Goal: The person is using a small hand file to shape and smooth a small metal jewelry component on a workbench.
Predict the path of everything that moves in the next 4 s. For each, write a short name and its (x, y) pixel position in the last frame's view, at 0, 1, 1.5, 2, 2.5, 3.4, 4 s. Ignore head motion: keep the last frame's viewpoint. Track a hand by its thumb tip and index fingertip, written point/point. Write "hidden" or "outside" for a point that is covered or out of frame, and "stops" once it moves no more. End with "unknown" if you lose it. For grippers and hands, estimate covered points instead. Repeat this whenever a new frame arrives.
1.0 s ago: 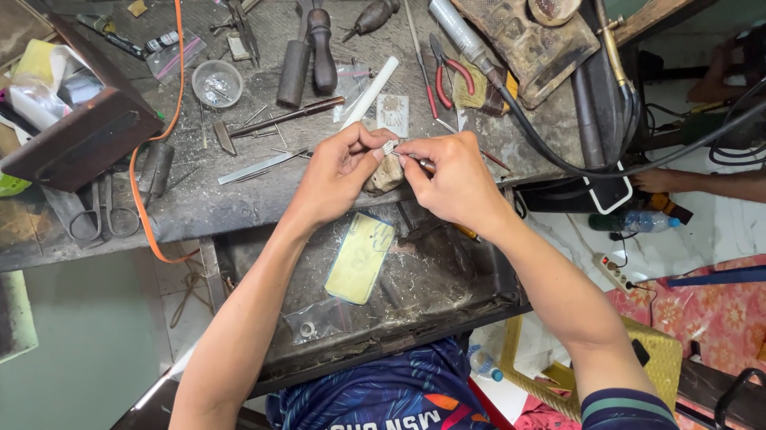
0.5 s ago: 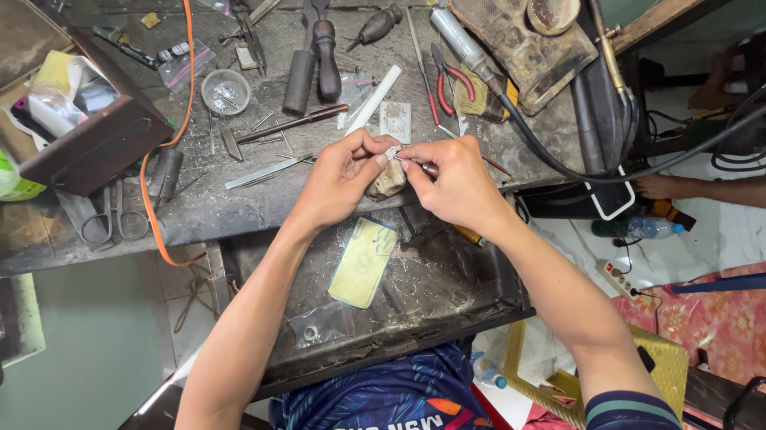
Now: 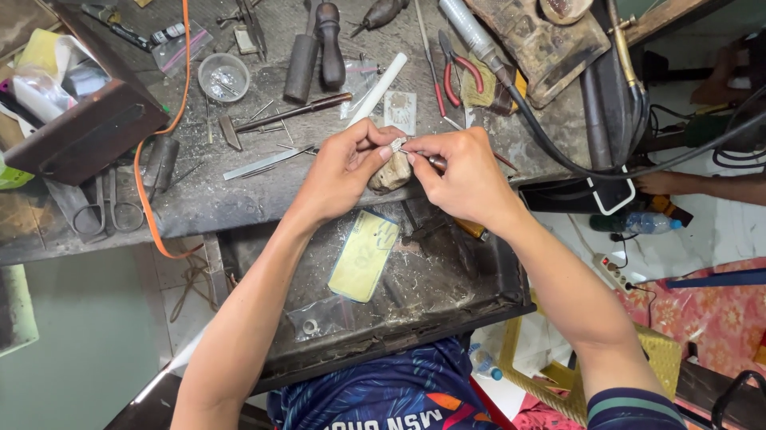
small metal hand file: (431, 159) (432, 157) (430, 156) (422, 153) (418, 149) (423, 147) (425, 148)
right hand: (414, 157)/(402, 150) (417, 156)/(402, 153) (417, 156)/(400, 153) (413, 154)/(423, 169) (415, 159)/(422, 174) (414, 152)/(424, 165) (413, 158)/(423, 166)

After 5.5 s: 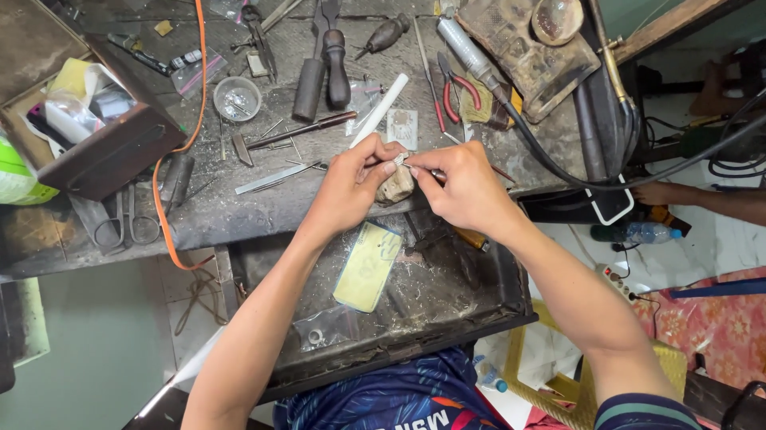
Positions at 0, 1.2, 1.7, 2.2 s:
right hand: (419, 171)/(404, 166) (417, 169)/(403, 171) (416, 169)/(416, 183) (413, 164)/(413, 175)

